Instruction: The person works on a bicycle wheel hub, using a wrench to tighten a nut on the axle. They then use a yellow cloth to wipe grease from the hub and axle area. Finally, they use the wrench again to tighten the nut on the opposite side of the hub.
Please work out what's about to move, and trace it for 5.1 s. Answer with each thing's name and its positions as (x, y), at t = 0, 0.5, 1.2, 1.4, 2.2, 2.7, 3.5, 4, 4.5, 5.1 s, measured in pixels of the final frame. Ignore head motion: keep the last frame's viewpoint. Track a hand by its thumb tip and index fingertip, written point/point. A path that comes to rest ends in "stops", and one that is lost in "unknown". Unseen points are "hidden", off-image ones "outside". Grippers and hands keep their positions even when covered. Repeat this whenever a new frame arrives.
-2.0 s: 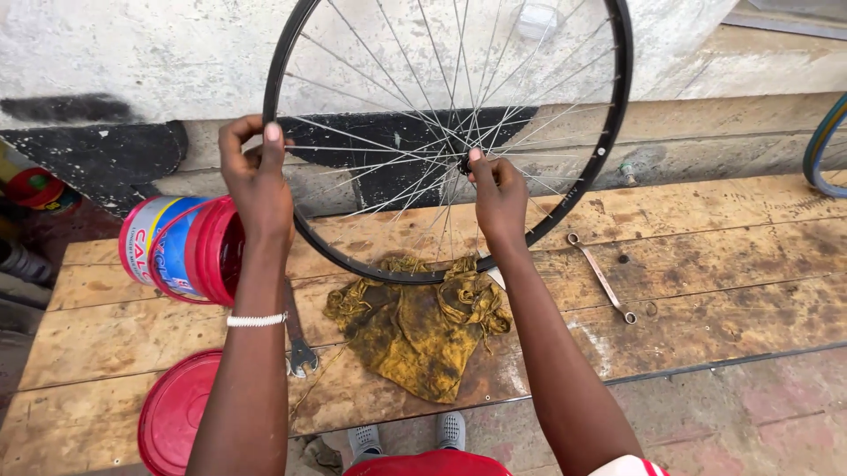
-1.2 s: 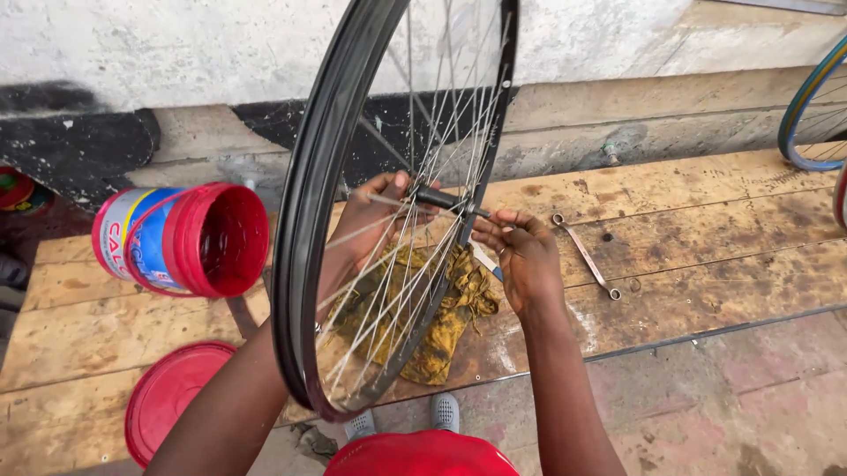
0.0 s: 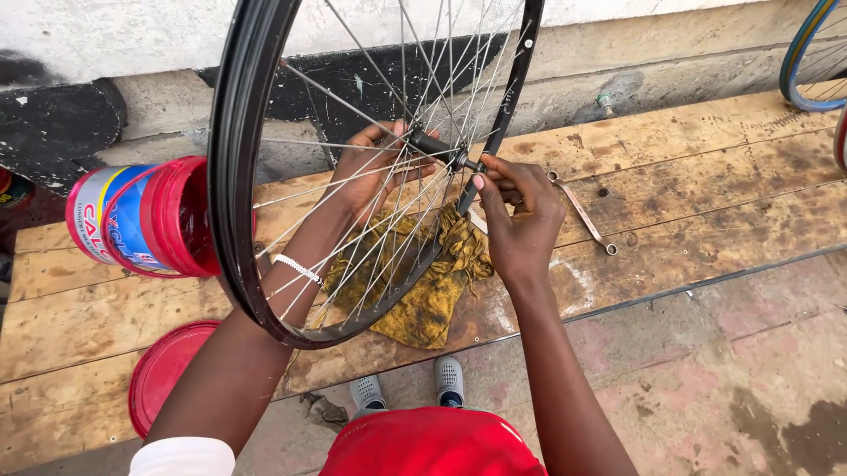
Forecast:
black spoked bicycle wheel: (433, 145) (432, 143) (431, 137) (431, 137) (414, 142) stops
left hand: (405, 121)/(407, 133) (405, 119)/(405, 133) (404, 116)/(405, 129) (404, 116)/(404, 129) (392, 120)/(398, 128) (381, 121)/(391, 123) (387, 117)/(397, 123) stops
right hand: (484, 177)/(491, 156) (482, 175)/(488, 152) (480, 163)/(481, 158) (479, 156)/(478, 161) (461, 177)/(463, 164) (449, 183)/(450, 165) (452, 183)/(458, 165) (451, 174)/(453, 171) (465, 173)/(458, 168) (467, 181)/(463, 162)

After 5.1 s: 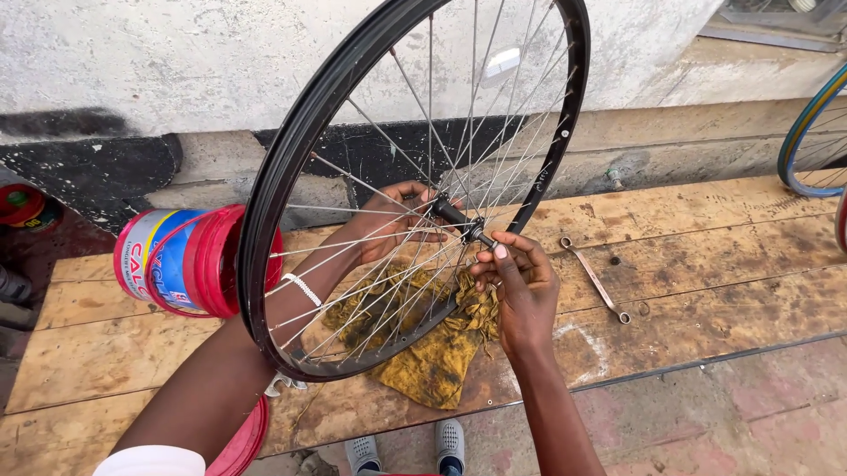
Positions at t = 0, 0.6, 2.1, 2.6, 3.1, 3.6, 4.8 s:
black spoked bicycle wheel: (451, 214) (455, 212) (461, 201) (458, 198) (462, 197) stops
left hand: (433, 189)/(434, 197) (438, 188)/(441, 194) (440, 181)/(440, 186) (436, 176)/(436, 183) (438, 178)/(440, 184) (444, 178)/(443, 184) (448, 180)/(447, 188)
right hand: (501, 252)/(497, 234) (495, 247)/(504, 234) (492, 233)/(498, 232) (502, 218)/(485, 255) (488, 220)/(493, 234) (507, 212)/(493, 260) (503, 225)/(496, 246)

